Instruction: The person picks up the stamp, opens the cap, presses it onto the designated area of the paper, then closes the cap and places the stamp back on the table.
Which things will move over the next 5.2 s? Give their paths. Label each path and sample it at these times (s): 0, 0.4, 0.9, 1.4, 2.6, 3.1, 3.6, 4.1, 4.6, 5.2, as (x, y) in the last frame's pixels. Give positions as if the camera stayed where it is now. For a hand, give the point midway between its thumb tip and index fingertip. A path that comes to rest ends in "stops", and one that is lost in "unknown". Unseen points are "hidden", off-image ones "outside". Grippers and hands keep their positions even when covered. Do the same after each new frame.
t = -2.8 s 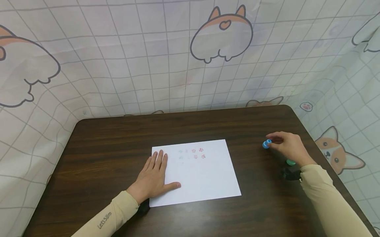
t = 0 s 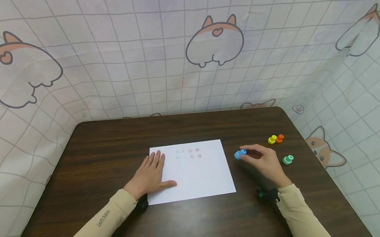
blue stamp: (240, 153) (231, 149) (220, 144) (212, 139) (195, 147) (191, 152) stops
blue stamp cap: (236, 156) (226, 152) (216, 146) (206, 142) (190, 150) (186, 154) stops
right hand: (239, 151) (229, 148) (219, 143) (211, 139) (195, 146) (189, 153) (191, 150) stops

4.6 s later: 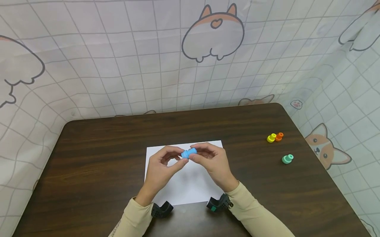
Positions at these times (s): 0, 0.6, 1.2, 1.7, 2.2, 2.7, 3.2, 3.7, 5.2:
blue stamp: (190, 152) (190, 153) (190, 154) (190, 155) (190, 156) (190, 155) (191, 155) (190, 153) (185, 161)
blue stamp cap: (183, 155) (183, 155) (182, 157) (183, 158) (182, 157) (182, 157) (180, 155) (177, 153) (175, 151)
left hand: (185, 155) (184, 155) (184, 158) (184, 158) (183, 157) (183, 156) (180, 155) (176, 153) (176, 151)
right hand: (189, 151) (189, 151) (189, 153) (188, 154) (188, 155) (189, 154) (190, 153) (189, 151) (183, 159)

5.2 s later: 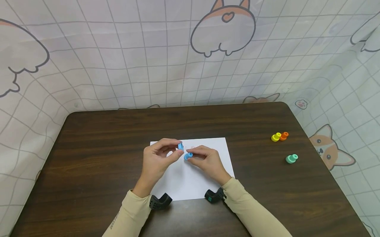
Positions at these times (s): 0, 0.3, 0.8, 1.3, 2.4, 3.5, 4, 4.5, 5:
blue stamp: (188, 157) (189, 158) (188, 158) (188, 158) (187, 158) (202, 141) (200, 145) (197, 148) (195, 150)
blue stamp cap: (180, 146) (181, 146) (181, 146) (181, 147) (181, 146) (182, 147) (187, 150) stops
left hand: (181, 147) (182, 147) (182, 147) (181, 147) (180, 146) (182, 147) (186, 149) (187, 151) (189, 152)
right hand: (186, 154) (187, 155) (187, 156) (186, 156) (185, 156) (201, 140) (199, 144) (196, 147) (194, 148)

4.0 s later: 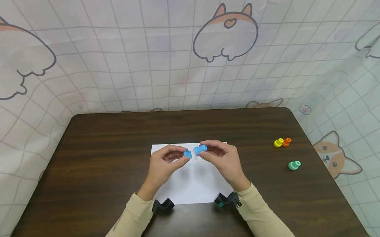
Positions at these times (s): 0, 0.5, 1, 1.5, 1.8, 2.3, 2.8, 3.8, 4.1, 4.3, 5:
blue stamp: (201, 149) (198, 152) (196, 154) (196, 155) (195, 155) (195, 154) (195, 155) (220, 154) (235, 154) (244, 155) (266, 160)
blue stamp cap: (188, 154) (188, 155) (189, 156) (188, 157) (189, 157) (188, 156) (188, 157) (214, 156) (229, 155) (238, 156) (262, 161)
left hand: (187, 153) (188, 155) (189, 156) (190, 156) (189, 156) (190, 156) (190, 156) (189, 152) (181, 152) (177, 154) (173, 161)
right hand: (200, 148) (197, 151) (195, 153) (195, 154) (195, 154) (194, 153) (194, 154) (219, 151) (234, 151) (242, 153) (261, 157)

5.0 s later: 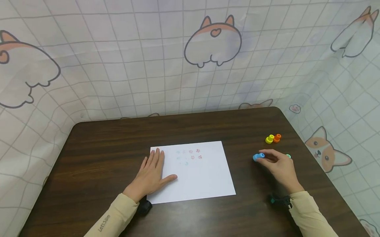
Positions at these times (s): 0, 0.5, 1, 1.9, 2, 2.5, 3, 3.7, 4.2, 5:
blue stamp: (259, 157) (264, 158) (269, 159) (275, 160) stops
blue stamp cap: (255, 158) (260, 160) (266, 161) (273, 163) stops
right hand: (254, 154) (259, 156) (264, 156) (271, 157) (271, 158) (280, 150) (277, 136) (268, 136) (262, 141) (262, 141)

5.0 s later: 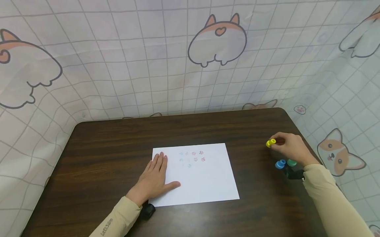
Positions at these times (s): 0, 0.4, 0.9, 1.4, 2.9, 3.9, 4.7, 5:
yellow stamp: (271, 143) (267, 141) (264, 141) (259, 142) (222, 130) (216, 135) (201, 145) (197, 146)
right hand: (266, 142) (263, 141) (259, 139) (254, 138) (220, 127) (214, 133) (200, 142) (198, 145)

